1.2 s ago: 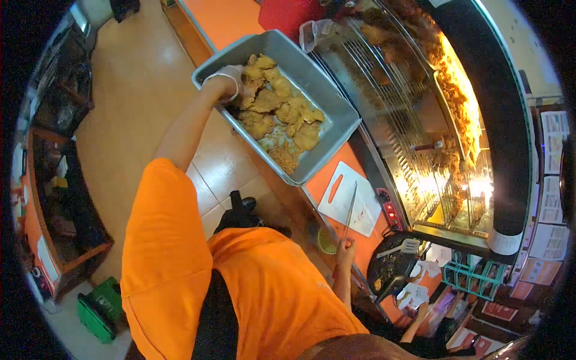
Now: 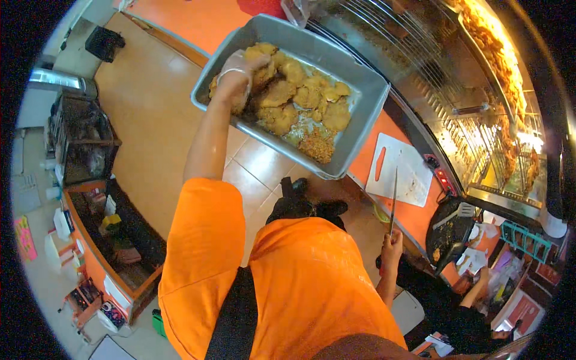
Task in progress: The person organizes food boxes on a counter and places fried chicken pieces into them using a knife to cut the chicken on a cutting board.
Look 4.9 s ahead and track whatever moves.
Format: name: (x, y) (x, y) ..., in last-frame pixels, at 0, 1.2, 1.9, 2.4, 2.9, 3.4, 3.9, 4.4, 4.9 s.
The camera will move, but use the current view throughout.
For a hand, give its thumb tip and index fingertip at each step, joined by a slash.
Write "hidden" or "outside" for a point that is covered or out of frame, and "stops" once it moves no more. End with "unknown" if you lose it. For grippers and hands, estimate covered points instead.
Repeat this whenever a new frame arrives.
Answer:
large knife with red handle: (393, 211) (388, 224) (397, 232) (401, 210) (398, 196) (399, 196) (402, 196) (409, 205) (404, 201)
fried chicken piece: (259, 61) (255, 43) (403, 170) stops
left hand: (262, 59)/(260, 58) (254, 36)/(256, 36) (407, 168)/(407, 164) (403, 173)/(409, 162) (410, 207)/(411, 204) (407, 210)/(400, 204) (413, 208)/(406, 203) (415, 213)/(414, 209) (411, 207)/(411, 204)
right hand: (386, 232)/(390, 230) (384, 244)/(388, 242) (388, 243)/(389, 241) (393, 232)/(396, 226) (390, 218)/(390, 216) (392, 220)/(389, 219) (398, 218)/(399, 216) (405, 227)/(408, 220) (401, 220)/(404, 213)

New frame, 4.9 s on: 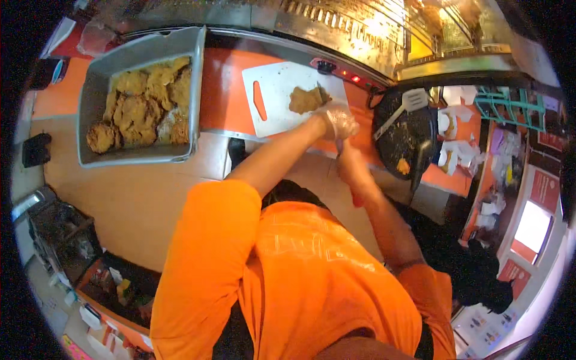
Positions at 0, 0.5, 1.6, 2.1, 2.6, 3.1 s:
large knife with red handle: (334, 128) (319, 136) (310, 135) (313, 135) (313, 128) (318, 151)
fried chicken piece: (309, 99) (309, 99) (309, 99) (309, 99) (309, 99) (320, 93)
left hand: (345, 131)/(345, 127) (335, 140)/(329, 135) (326, 138)/(317, 137) (330, 145)/(325, 141) (322, 146)/(319, 143) (336, 119)/(341, 111)
right hand: (340, 151)/(340, 142) (327, 162)/(328, 153) (317, 162)/(318, 155) (321, 165)/(321, 156) (316, 158)/(318, 153) (327, 166)/(328, 157)

